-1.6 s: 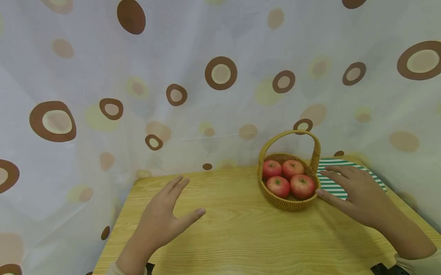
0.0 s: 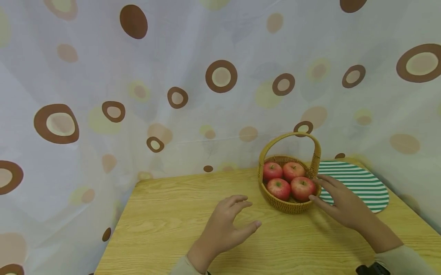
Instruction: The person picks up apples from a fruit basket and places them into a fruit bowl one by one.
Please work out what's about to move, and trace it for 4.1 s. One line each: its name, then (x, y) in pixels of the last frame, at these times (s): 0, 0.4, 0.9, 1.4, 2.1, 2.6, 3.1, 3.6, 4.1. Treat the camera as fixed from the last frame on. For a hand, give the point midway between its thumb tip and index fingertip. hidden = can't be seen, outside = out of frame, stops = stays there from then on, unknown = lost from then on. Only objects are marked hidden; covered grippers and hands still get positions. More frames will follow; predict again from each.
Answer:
wicker basket of red apples: (290, 184) (290, 184) (290, 184) (290, 184) (290, 184) (289, 183) (288, 183) (287, 185) (280, 188)
left hand: (260, 211) (278, 212) (289, 205) (293, 196) (292, 195) (291, 195) (290, 198) (289, 197) (283, 203)
right hand: (311, 188) (310, 184) (305, 185) (303, 185) (304, 185) (304, 185) (304, 186) (303, 189) (297, 194)

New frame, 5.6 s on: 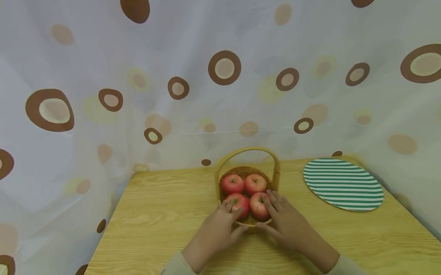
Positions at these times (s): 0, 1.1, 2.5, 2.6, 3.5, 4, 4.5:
wicker basket of red apples: (246, 197) (221, 207) (209, 220) stops
left hand: (250, 215) (222, 228) (208, 245) (209, 245) (220, 241) (237, 241) (251, 241)
right hand: (263, 206) (236, 219) (222, 234) (223, 234) (246, 229) (262, 226) (271, 225)

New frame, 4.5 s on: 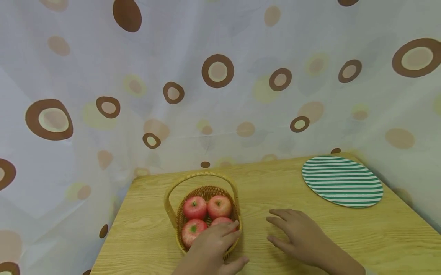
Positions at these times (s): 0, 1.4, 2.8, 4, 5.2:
left hand: (249, 241) (283, 236) (314, 230) (329, 220) (335, 203)
right hand: (269, 224) (288, 220) (316, 204) (340, 197) (349, 194)

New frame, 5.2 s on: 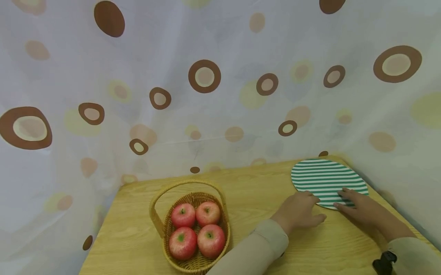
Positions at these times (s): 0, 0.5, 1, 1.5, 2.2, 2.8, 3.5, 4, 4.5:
left hand: (323, 206) (326, 205) (325, 196) (328, 196) (330, 196) (329, 197) (329, 197) (329, 197) (325, 198)

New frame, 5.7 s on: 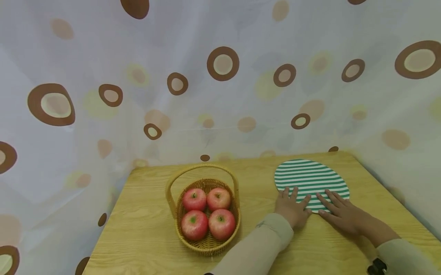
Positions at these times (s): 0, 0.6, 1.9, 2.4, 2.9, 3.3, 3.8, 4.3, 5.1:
round green and white striped plate: (311, 186) (301, 190) (289, 203) (285, 209) (282, 211) stops
left hand: (313, 201) (303, 206) (292, 223) (287, 230) (284, 233) (284, 238) (287, 240) (284, 239) (249, 216)
right hand: (318, 200) (308, 205) (296, 221) (293, 228) unknown

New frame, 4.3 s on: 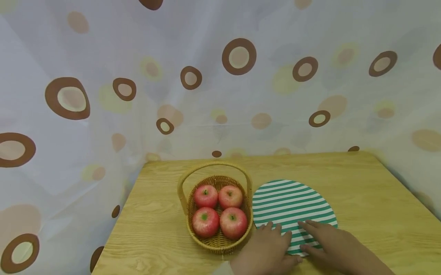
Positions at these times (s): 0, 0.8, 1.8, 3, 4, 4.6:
left hand: (298, 243) (262, 217) (222, 215) (218, 222) stops
right hand: (301, 233) (283, 222) (263, 220) (249, 221) (243, 219) (239, 219)

